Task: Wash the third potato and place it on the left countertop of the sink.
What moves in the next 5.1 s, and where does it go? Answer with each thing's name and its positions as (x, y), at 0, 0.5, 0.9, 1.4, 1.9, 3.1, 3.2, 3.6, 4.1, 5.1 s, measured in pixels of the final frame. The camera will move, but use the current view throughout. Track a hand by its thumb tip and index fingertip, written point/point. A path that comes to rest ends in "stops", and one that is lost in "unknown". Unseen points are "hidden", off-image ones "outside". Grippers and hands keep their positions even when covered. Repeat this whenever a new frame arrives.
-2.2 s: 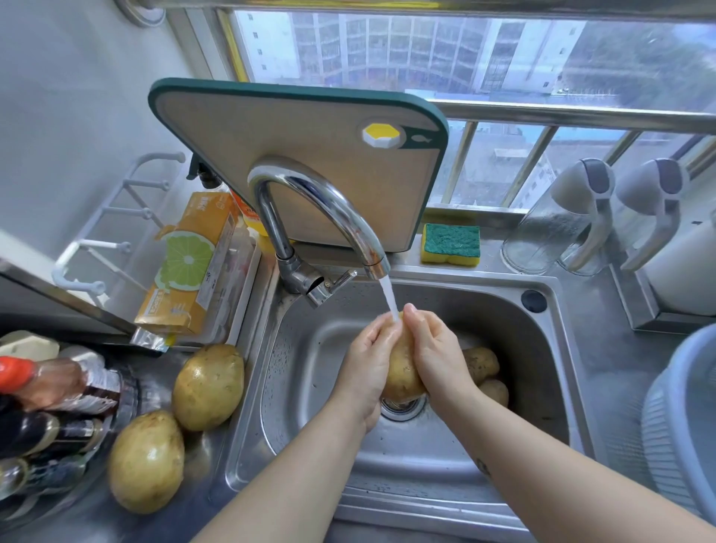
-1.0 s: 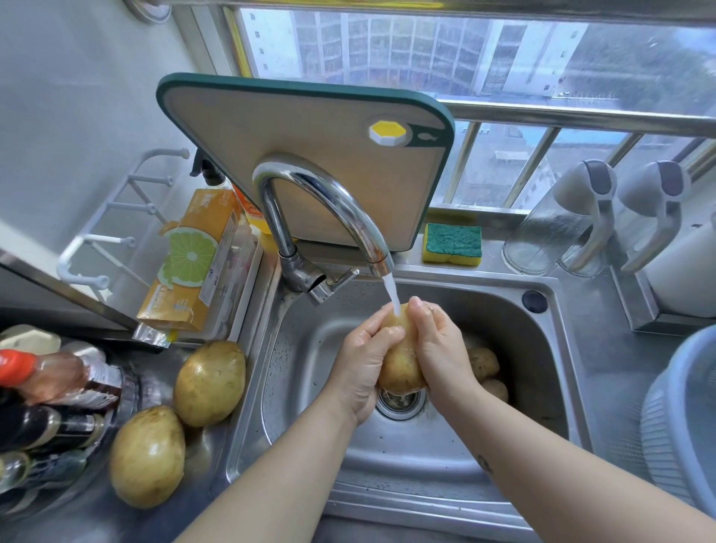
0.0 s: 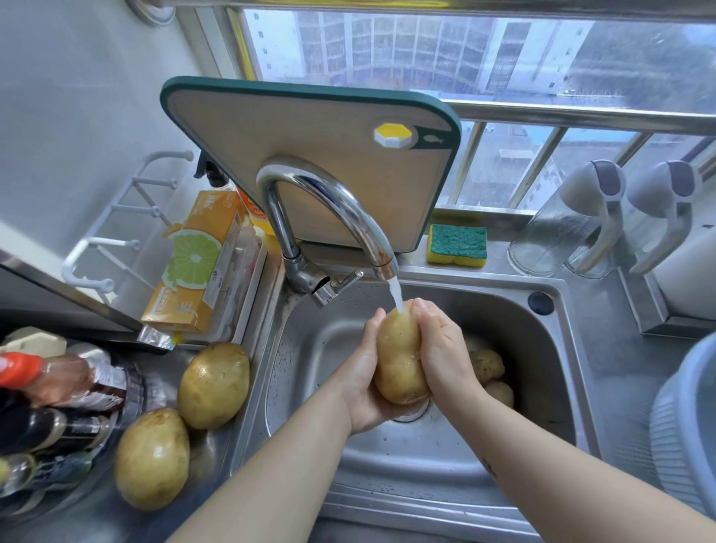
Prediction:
large heart-shaped potato: (402, 354) (397, 342) (406, 347) (399, 343) (392, 349) (391, 349) (394, 346) (397, 339) (405, 340) (405, 337)
left hand: (385, 308)/(420, 343) (360, 321)/(372, 313) (422, 326)/(412, 316) (362, 317)/(387, 312) (373, 315)/(380, 325) (374, 313)/(382, 314) (370, 310)/(376, 307) (363, 308)/(377, 295) (391, 300)/(392, 296) (407, 317)/(396, 299)
right hand: (412, 300)/(396, 315) (392, 302)/(398, 301) (435, 297)/(402, 307) (391, 325)/(396, 311) (383, 341)/(382, 316) (401, 317)/(398, 303) (385, 328)/(394, 313) (408, 318)/(403, 317) (416, 301)/(405, 317) (414, 301)/(396, 327)

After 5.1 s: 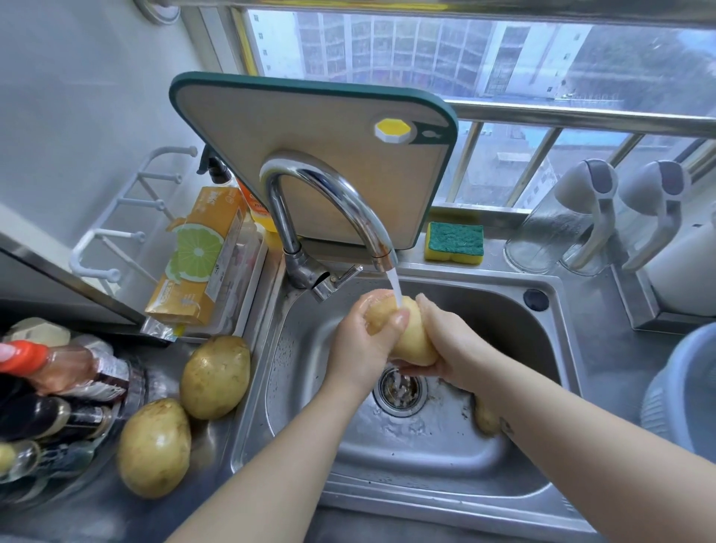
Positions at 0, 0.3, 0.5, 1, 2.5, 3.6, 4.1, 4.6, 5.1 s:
large heart-shaped potato: (403, 330) (387, 335) (393, 340) (406, 344) (405, 322) (386, 316) (408, 304) (404, 327) (393, 318)
left hand: (405, 310)/(394, 292) (365, 299)/(382, 313) (371, 315)/(390, 322) (401, 310)/(398, 300) (409, 302)/(388, 278) (341, 285)/(358, 278) (375, 277)/(389, 273) (369, 299)/(404, 311) (378, 307)/(423, 334)
right hand: (412, 295)/(395, 321) (376, 343)/(374, 301) (383, 357)/(382, 313) (412, 314)/(402, 332) (424, 293)/(399, 302) (395, 305)/(394, 290) (444, 271)/(407, 279) (431, 278)/(401, 284) (393, 314)/(377, 300)

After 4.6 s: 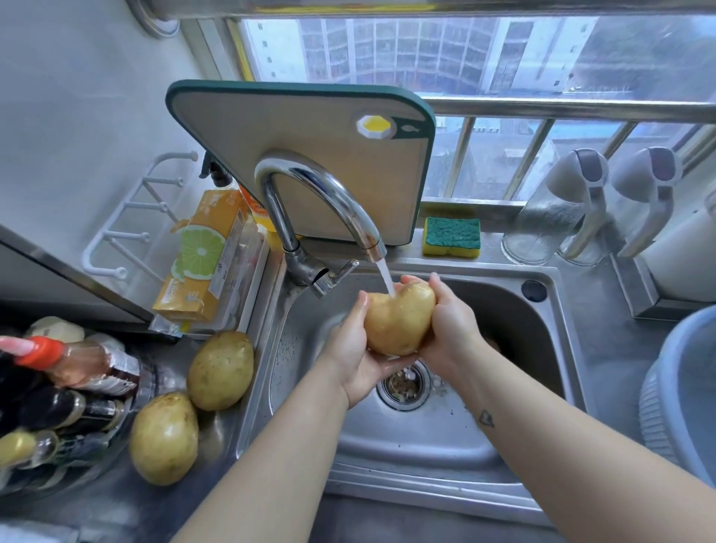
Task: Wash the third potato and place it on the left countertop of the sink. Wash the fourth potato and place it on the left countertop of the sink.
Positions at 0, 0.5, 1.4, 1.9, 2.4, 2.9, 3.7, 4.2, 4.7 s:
large heart-shaped potato: (399, 319) (388, 310) (387, 312) (388, 337) (349, 376) (236, 448) (199, 454) stops
small oblong potato: (486, 403) (486, 403) (486, 403) (486, 403) (486, 403) (486, 403) (486, 403) (489, 401) (467, 414)
left hand: (364, 292)/(398, 303) (373, 299)/(417, 325) (337, 293)/(390, 297) (344, 324)/(373, 323) (338, 402)/(314, 353) (260, 483)/(200, 430) (269, 435)/(266, 397) (415, 403)/(417, 384) (395, 387)/(396, 374)
right hand: (424, 270)/(395, 277) (385, 304)/(371, 292) (411, 277)/(390, 281) (385, 345)/(389, 298) (332, 394)/(349, 354) (192, 454)/(231, 420) (273, 420)/(272, 411) (522, 439)/(510, 421) (469, 420)/(465, 412)

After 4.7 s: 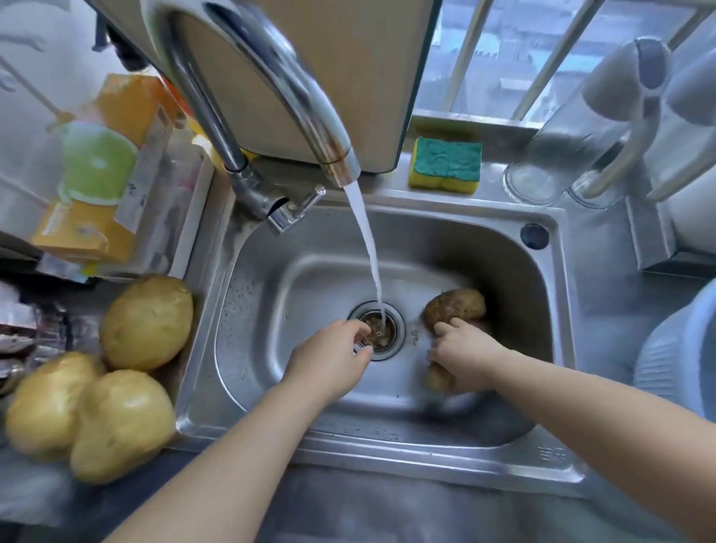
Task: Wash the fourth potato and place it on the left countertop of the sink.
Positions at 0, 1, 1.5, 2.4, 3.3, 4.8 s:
small oblong potato: (444, 369) (368, 292) (359, 299) (376, 287) stops
left hand: (367, 342)/(369, 327) (386, 284)/(379, 277) (339, 265)/(367, 275) (353, 246)/(365, 252) (360, 245)/(372, 244) (350, 241)/(367, 239)
right hand: (445, 375)/(441, 365) (389, 250)/(354, 268) (382, 242)/(350, 269) (368, 292)/(376, 244) (360, 305)/(371, 271) (347, 329)/(355, 304)

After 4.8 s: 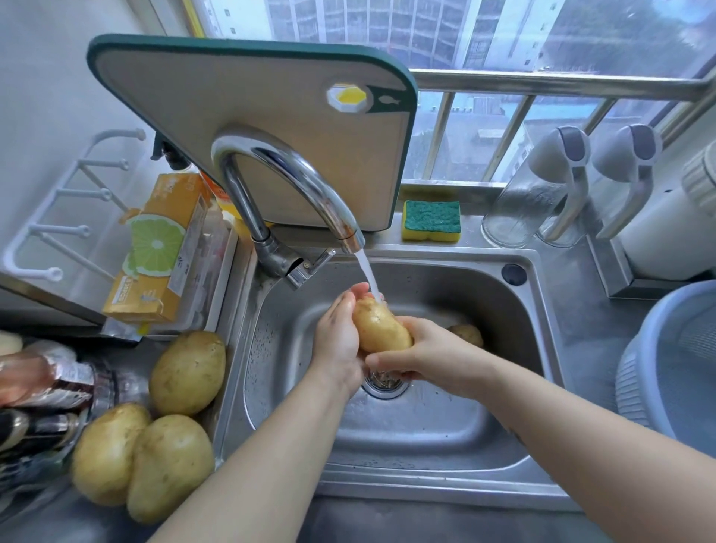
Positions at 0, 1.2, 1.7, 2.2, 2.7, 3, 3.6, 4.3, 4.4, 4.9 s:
small oblong potato: (381, 328) (385, 326) (379, 318) (383, 318) (378, 311) (378, 316) (366, 327) (360, 326) stops
left hand: (357, 290)/(371, 287) (372, 292)/(388, 284) (367, 285)/(387, 276) (397, 338)/(379, 266) (352, 278)/(369, 276) (341, 286)/(373, 302) (360, 298)/(371, 311) (355, 305)/(364, 312) (365, 302)/(363, 312) (369, 317)/(362, 310)
right hand: (361, 363)/(366, 342) (398, 294)/(374, 301) (394, 289)/(372, 291) (392, 284)/(369, 302) (366, 335)/(370, 281) (368, 335)/(372, 282) (371, 299)/(364, 287) (363, 309)/(363, 292) (366, 301)/(361, 295) (378, 288)/(360, 296)

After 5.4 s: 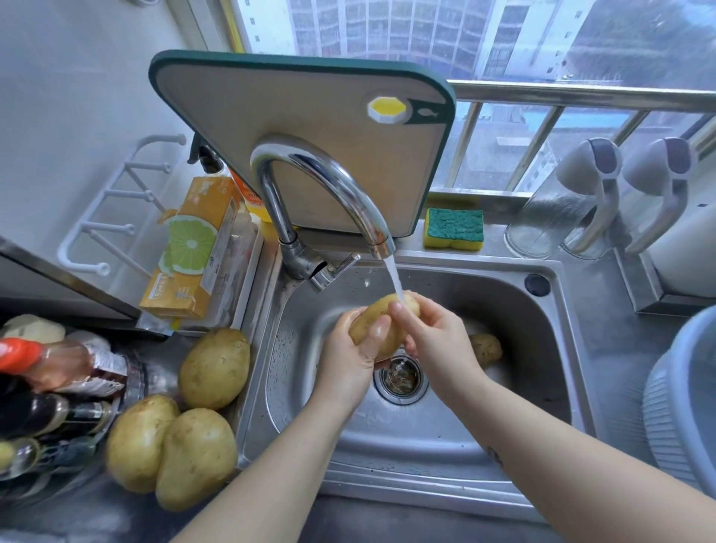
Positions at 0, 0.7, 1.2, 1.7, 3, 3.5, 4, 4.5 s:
small oblong potato: (383, 324) (399, 314) (401, 319) (402, 320) (393, 314) (409, 317) (401, 322) (402, 321)
left hand: (394, 316)/(385, 312) (389, 296)/(385, 281) (365, 301)/(383, 306) (387, 288)/(396, 283) (372, 289)/(383, 279) (381, 291)/(392, 284) (403, 341)/(396, 289) (412, 334)/(396, 286)
right hand: (389, 303)/(382, 300) (401, 310)/(399, 295) (401, 297)/(397, 296) (403, 298)/(391, 300) (393, 298)/(379, 302) (402, 340)/(402, 290) (396, 354)/(394, 328) (392, 353)/(394, 326)

